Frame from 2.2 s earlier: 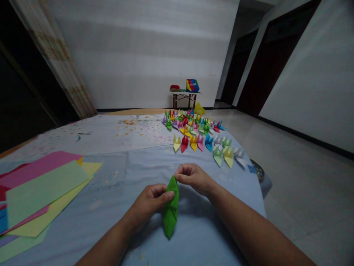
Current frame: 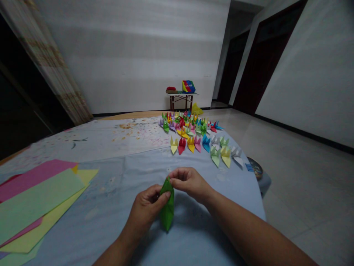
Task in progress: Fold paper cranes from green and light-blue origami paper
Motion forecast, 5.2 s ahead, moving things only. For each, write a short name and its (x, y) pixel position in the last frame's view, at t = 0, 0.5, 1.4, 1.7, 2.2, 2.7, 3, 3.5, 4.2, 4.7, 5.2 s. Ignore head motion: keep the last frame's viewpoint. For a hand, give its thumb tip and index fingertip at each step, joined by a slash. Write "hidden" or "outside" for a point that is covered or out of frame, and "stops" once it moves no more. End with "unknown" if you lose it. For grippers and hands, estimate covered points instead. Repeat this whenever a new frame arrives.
green origami paper crane: (167, 205) (166, 206) (167, 206) (168, 206) (167, 203) (166, 204) (167, 203) (171, 207) (161, 195) (161, 193) (155, 184)
left hand: (171, 194)/(171, 196) (170, 193)/(171, 196) (172, 194)/(173, 197) (173, 194)/(172, 196) (170, 193)/(168, 190) (168, 195)/(169, 194) (168, 195)/(168, 194) (174, 199)/(173, 198) (160, 181)/(160, 177) (157, 179)/(162, 180) (155, 180)/(155, 175)
right hand: (168, 182)/(168, 181) (168, 185)/(168, 183) (169, 180)/(170, 185) (171, 175)/(171, 185) (171, 183)/(171, 184) (171, 189)/(173, 189) (170, 185)/(173, 189) (174, 169)/(173, 173) (165, 182)/(167, 184) (163, 180)/(168, 183) (153, 179)/(158, 177)

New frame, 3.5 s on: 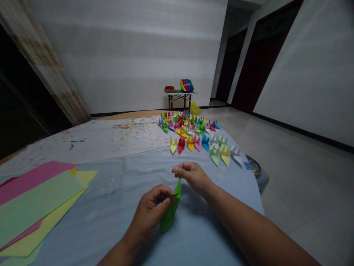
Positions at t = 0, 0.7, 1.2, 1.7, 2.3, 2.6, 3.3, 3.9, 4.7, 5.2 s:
green origami paper crane: (172, 207) (162, 195) (161, 193) (155, 184) (163, 177) (154, 171) (154, 186) (154, 180) (156, 174) (155, 175)
left hand: (175, 198)/(174, 198) (161, 181)/(160, 177) (157, 179)/(163, 180) (156, 180)/(156, 175) (147, 175)/(147, 172) (156, 177)/(161, 172) (152, 177)/(156, 177) (158, 181)/(161, 177) (160, 183)/(162, 176) (159, 180)/(163, 176)
right hand: (174, 169)/(174, 173) (165, 182)/(167, 184) (163, 180)/(168, 182) (154, 179)/(159, 177) (162, 172)/(165, 172) (157, 185)/(157, 177) (162, 188)/(153, 187) (160, 188)/(157, 187) (161, 180)/(165, 181) (160, 181)/(161, 175)

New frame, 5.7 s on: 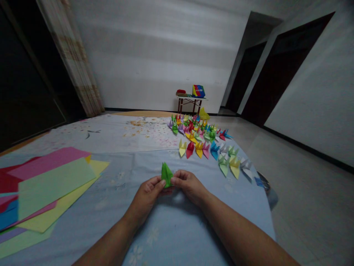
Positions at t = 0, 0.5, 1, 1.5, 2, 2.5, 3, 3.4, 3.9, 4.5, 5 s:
green origami paper crane: (166, 176) (166, 175) (163, 175) (163, 175) (162, 175) (169, 182) stops
left hand: (168, 181)/(173, 179) (169, 184)/(171, 180) (168, 181)/(168, 179) (168, 182)/(168, 177) (168, 181)/(169, 180) (173, 187)/(174, 182) (169, 184)/(168, 174) (169, 184)/(169, 177) stops
right hand: (172, 181)/(174, 182) (171, 180)/(174, 183) (169, 182)/(172, 182) (170, 183)/(171, 181) (168, 184)/(171, 182) (175, 176)/(175, 170) (174, 177)/(177, 173) (175, 176)/(178, 175) (175, 172)/(177, 178) (174, 175)/(175, 178) (174, 174)/(175, 176)

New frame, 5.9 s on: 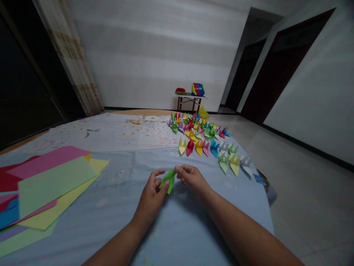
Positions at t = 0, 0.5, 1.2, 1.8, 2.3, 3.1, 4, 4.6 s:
green origami paper crane: (169, 180) (169, 180) (171, 181) (168, 177) (166, 174) stops
left hand: (170, 181)/(166, 173) (170, 182)/(166, 173) (174, 184)/(173, 179) (170, 178)/(173, 181) (167, 177)/(170, 177) (166, 176)/(169, 176) (164, 175)/(168, 172) (166, 178)/(169, 173)
right hand: (176, 167)/(177, 176) (174, 171)/(174, 176) (174, 172)/(173, 175) (171, 176)/(174, 180) (170, 176)/(171, 177) (168, 180)/(172, 180) (170, 180)/(170, 174) (170, 177)/(171, 174)

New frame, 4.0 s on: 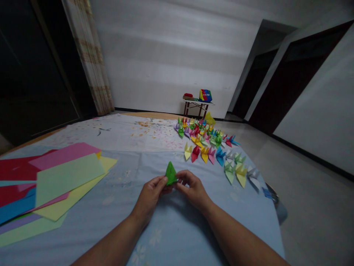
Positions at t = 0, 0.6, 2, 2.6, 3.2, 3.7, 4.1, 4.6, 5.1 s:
green origami paper crane: (171, 174) (172, 175) (170, 174) (170, 176) (174, 174) (173, 177) (174, 185) (176, 191) (175, 190)
left hand: (169, 179)/(174, 177) (172, 182)/(175, 177) (174, 184)/(177, 175) (173, 184)/(173, 174) (172, 184)/(168, 174) (171, 181)/(171, 181) (174, 187)/(171, 184) (175, 197)/(178, 196) (179, 212)/(179, 195)
right hand: (175, 185)/(176, 178) (175, 181)/(177, 179) (176, 184)/(175, 179) (178, 181)/(176, 179) (177, 180)/(178, 180) (173, 184)/(177, 185) (174, 186)/(176, 183) (176, 191)/(180, 187) (179, 194)/(177, 195)

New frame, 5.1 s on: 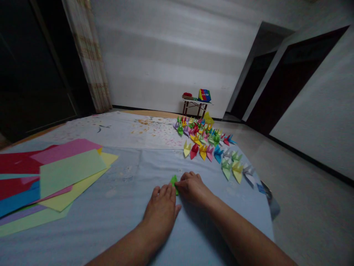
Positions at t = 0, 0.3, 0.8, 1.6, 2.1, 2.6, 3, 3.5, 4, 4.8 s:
left hand: (178, 204)/(177, 189) (181, 209)/(179, 190) (181, 211)/(178, 190) (182, 209)/(178, 191) (181, 209)/(178, 189) (181, 208)/(178, 189) (181, 208)/(178, 191) (179, 203)/(179, 189) (174, 195)/(178, 186) (171, 187)/(170, 187)
right hand: (178, 187)/(176, 189) (180, 191)/(176, 186) (180, 192)/(176, 188) (178, 184)/(173, 177) (181, 182)/(175, 176) (178, 184)/(175, 178) (176, 184)/(171, 178) (176, 183)/(171, 180) (179, 179)/(177, 177) (178, 183)/(176, 180)

